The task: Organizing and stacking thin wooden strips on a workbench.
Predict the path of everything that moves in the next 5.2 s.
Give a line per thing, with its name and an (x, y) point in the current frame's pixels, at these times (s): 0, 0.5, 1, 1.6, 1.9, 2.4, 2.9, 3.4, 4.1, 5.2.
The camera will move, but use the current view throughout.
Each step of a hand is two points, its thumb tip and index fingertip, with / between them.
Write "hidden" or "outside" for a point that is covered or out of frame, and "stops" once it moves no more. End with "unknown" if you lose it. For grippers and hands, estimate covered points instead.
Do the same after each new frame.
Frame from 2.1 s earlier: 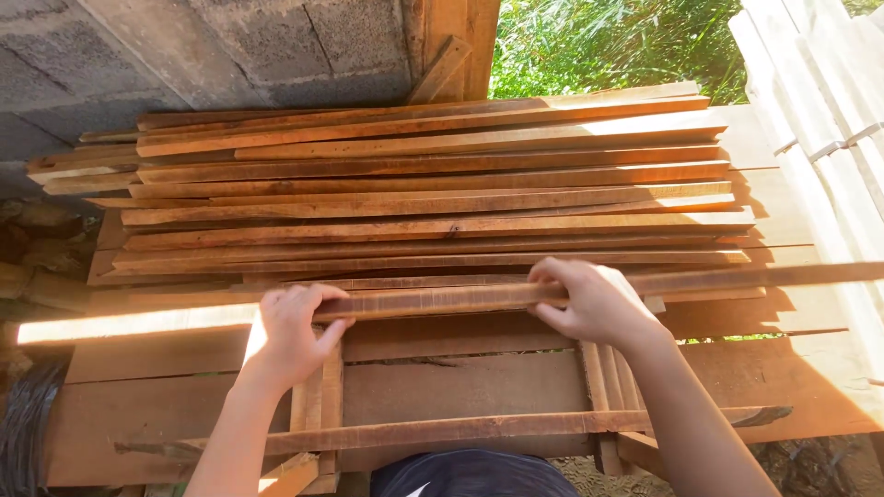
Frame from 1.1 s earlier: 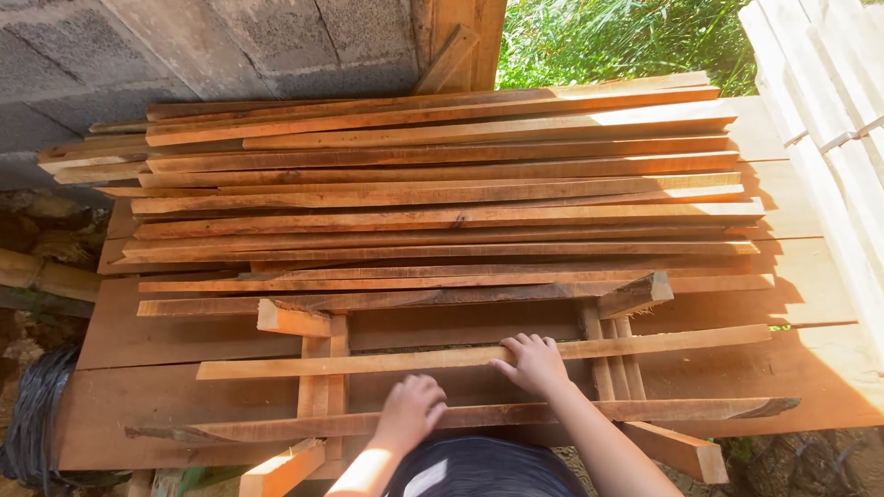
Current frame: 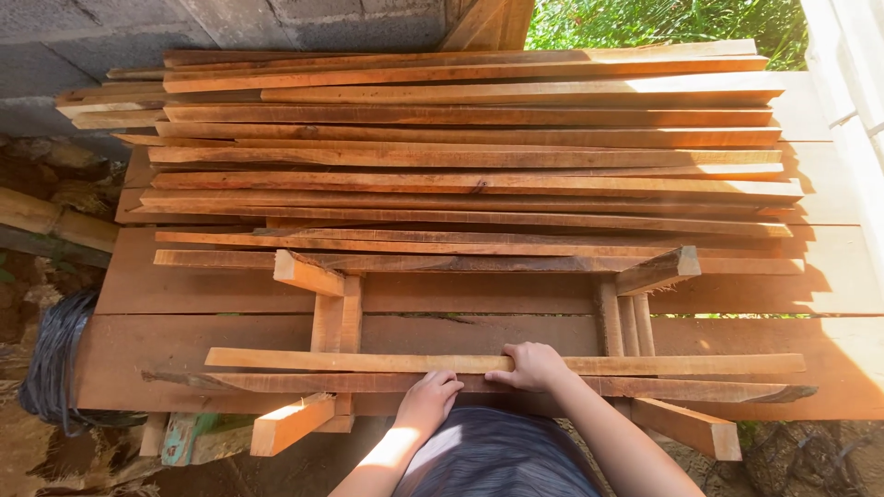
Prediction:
pale square-ended wooden strip: (503, 364) (511, 341) (503, 362) (495, 365) (493, 353) (476, 324) (500, 375) (500, 386) stops
dark wooden strip with tapered ends: (483, 384) (484, 382) (483, 382) (478, 380) (477, 382) (458, 338) (478, 328) (475, 330) (481, 369) (484, 365)
left hand: (454, 392)/(458, 386) (455, 392)/(458, 387) (455, 392)/(458, 387) (454, 393)/(456, 384) (457, 392)/(459, 369) (466, 358)/(457, 359) (445, 389)/(442, 361) (450, 394)/(439, 382) (451, 398)/(426, 351) (449, 398)/(428, 348)
right hand: (488, 376)/(516, 365) (487, 353)/(505, 336) (486, 364)/(504, 353) (482, 379)/(508, 364) (482, 364)/(506, 346) (485, 342)/(508, 327) (483, 389)/(502, 369) (481, 344)/(490, 328) (492, 372)/(500, 355) (499, 374)/(516, 357)

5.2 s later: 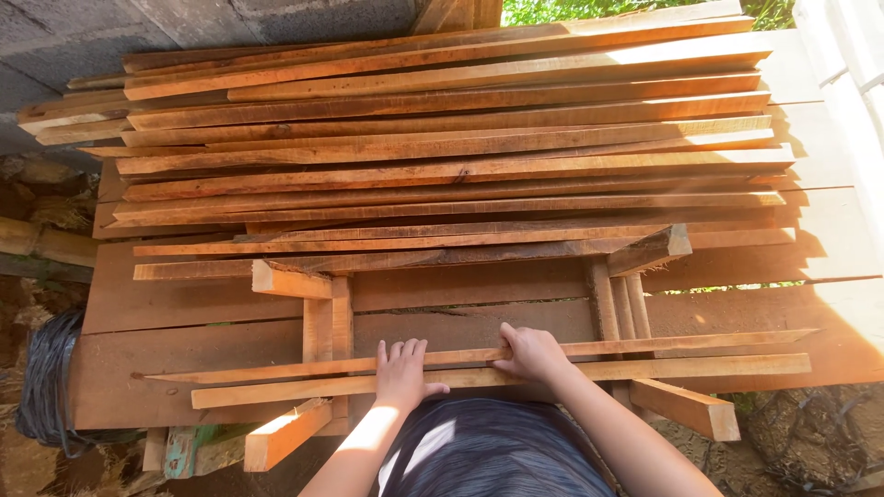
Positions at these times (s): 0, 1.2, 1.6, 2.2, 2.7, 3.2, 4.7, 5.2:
long orange wooden strip: (466, 240) (466, 240) (466, 240) (466, 240) (466, 240) (466, 240) (458, 174) (475, 124)
left hand: (446, 392)/(422, 343) (446, 390)/(422, 346) (447, 390)/(424, 345) (442, 390)/(428, 351) (445, 388)/(433, 348) (438, 355)/(433, 353) (386, 260)/(384, 225) (424, 215)/(387, 226)
right hand: (494, 364)/(510, 346) (480, 368)/(506, 352) (485, 366)/(500, 342) (482, 384)/(497, 348) (490, 389)/(499, 347) (486, 378)/(495, 342) (524, 251)/(522, 210) (530, 218)/(565, 197)

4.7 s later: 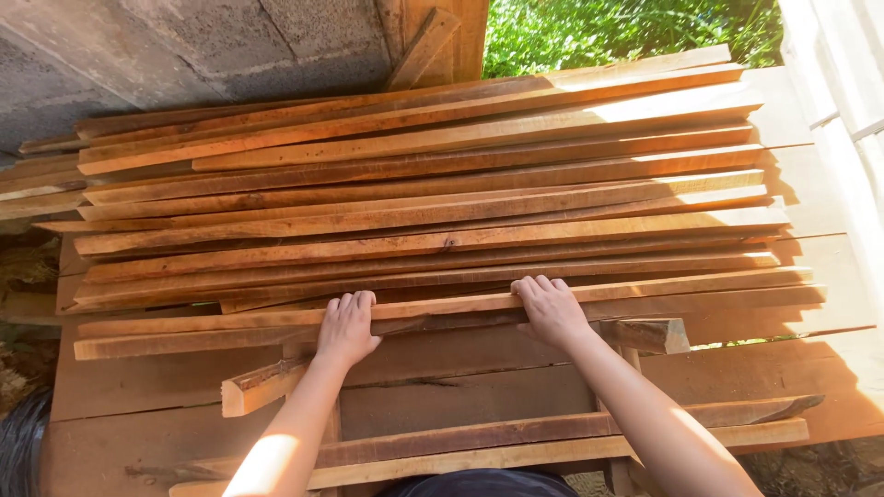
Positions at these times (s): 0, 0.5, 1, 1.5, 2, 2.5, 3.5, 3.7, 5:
dark wooden strip with tapered ends: (481, 435) (481, 435) (481, 435) (481, 435) (481, 435) (494, 440) (501, 443) stops
long orange wooden strip: (449, 305) (460, 356) (465, 444) (474, 381) (478, 416) (486, 430) (498, 427) (500, 423) (493, 428)
left hand: (375, 341)/(370, 304) (412, 361)/(371, 363) (423, 459)/(403, 420) (420, 395)/(410, 363) (429, 418)/(418, 401) (446, 488)/(438, 453) (441, 482)/(438, 454) (442, 481)/(438, 454) (439, 479)/(433, 445)
right hand: (522, 329)/(518, 287) (532, 353)/(569, 318) (534, 435)/(572, 420) (523, 373)/(539, 355) (514, 410)/(524, 403) (489, 438)/(506, 413) (487, 430)/(503, 406) (483, 433)/(497, 405) (470, 435)/(491, 413)

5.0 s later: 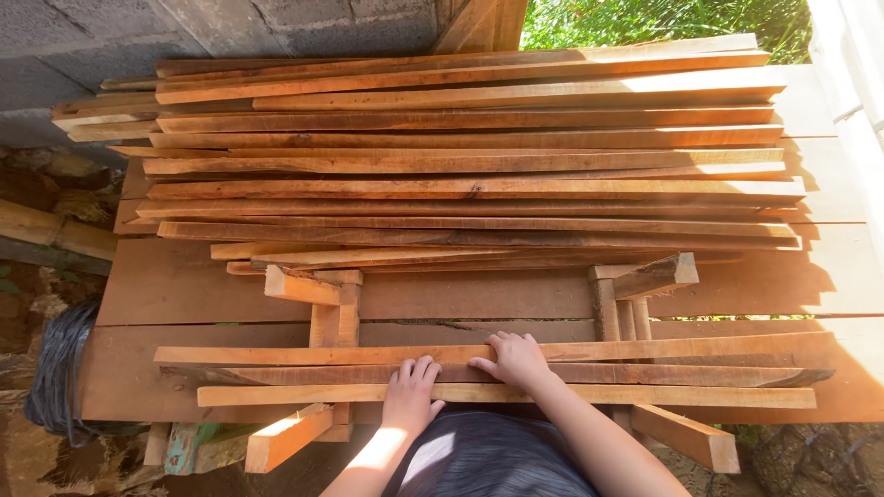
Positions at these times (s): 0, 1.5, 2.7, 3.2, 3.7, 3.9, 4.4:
pale square-ended wooden strip: (504, 393) (502, 353) (505, 343) (505, 343) (501, 353) (499, 370) (503, 371)
dark wooden strip with tapered ends: (497, 373) (493, 337) (498, 319) stops
long orange wooden strip: (495, 353) (520, 334) (514, 383) (508, 388) stops
left hand: (438, 400)/(436, 365) (453, 348)/(450, 313) (455, 393)/(445, 367) (443, 370)/(437, 349) (435, 362)/(424, 342) (436, 384)/(421, 363) (445, 388)/(427, 360)
right hand: (472, 360)/(493, 346) (479, 345)/(497, 327) (491, 394)/(506, 365) (505, 366)/(516, 344) (514, 365)/(518, 346) (512, 376)/(518, 363) (497, 376)/(524, 373)

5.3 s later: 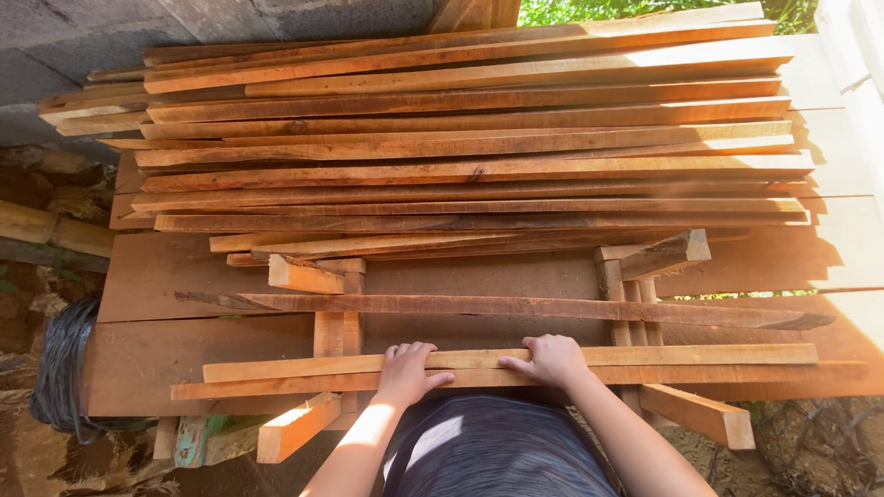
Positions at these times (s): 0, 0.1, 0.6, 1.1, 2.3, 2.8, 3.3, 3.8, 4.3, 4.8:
dark wooden strip with tapered ends: (506, 306) (506, 306) (506, 306) (502, 332) (504, 334) (500, 341) (495, 339) (498, 339) (501, 339) (493, 341)
left hand: (451, 377)/(433, 350) (452, 377)/(435, 349) (445, 377)/(432, 358) (451, 373)/(432, 312) (449, 377)/(427, 327) (447, 377)/(428, 335) (449, 378)/(427, 327) (446, 376)/(427, 332) (447, 378)/(442, 331) (450, 358)/(437, 338)
right hand: (504, 362)/(531, 359) (504, 363)/(531, 359) (508, 339)/(515, 327) (494, 331)/(499, 320) (488, 345)/(496, 325) (484, 350)/(506, 338) (491, 339)/(501, 327) (489, 345)/(500, 331) (478, 361)/(503, 339) (481, 347)/(501, 336)

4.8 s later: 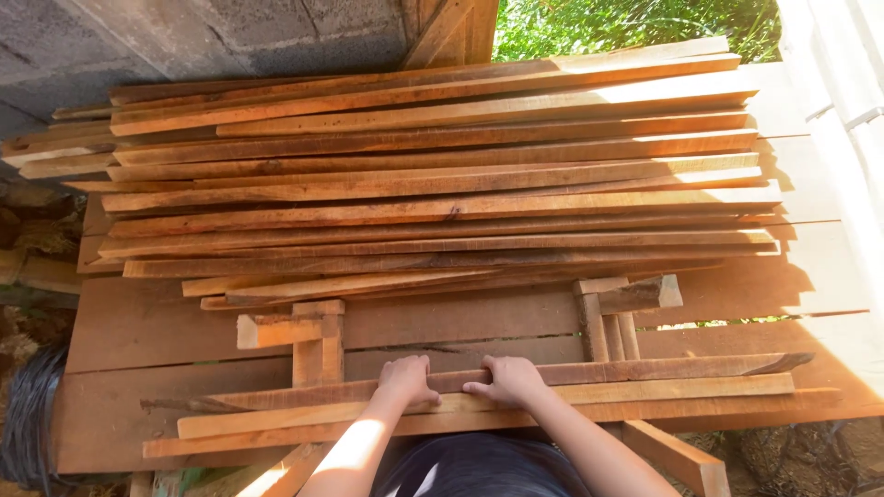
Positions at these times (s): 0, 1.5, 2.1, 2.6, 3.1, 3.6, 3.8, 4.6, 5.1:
thin pointed wooden strip: (437, 244) (441, 238) (426, 191) (432, 182) (453, 199) stops
orange wooden strip with dark knot: (453, 210) (453, 210) (453, 210) (453, 210) (454, 206) (471, 245) (495, 292) (480, 338) (477, 356)
left hand: (437, 398)/(424, 377) (387, 255)/(377, 242) (396, 203)/(385, 188) (399, 210)/(379, 177) (397, 227)/(384, 205) (387, 267)/(382, 239) (410, 312)/(390, 289) (427, 351)/(412, 328) (439, 402)/(417, 362)
right hand: (468, 387)/(489, 373) (502, 246)/(503, 228) (524, 198)/(528, 179) (507, 202)/(519, 167) (499, 224)/(499, 192) (511, 261)/(524, 233) (523, 304)/(547, 281) (502, 340)/(509, 323) (493, 356)/(505, 343)

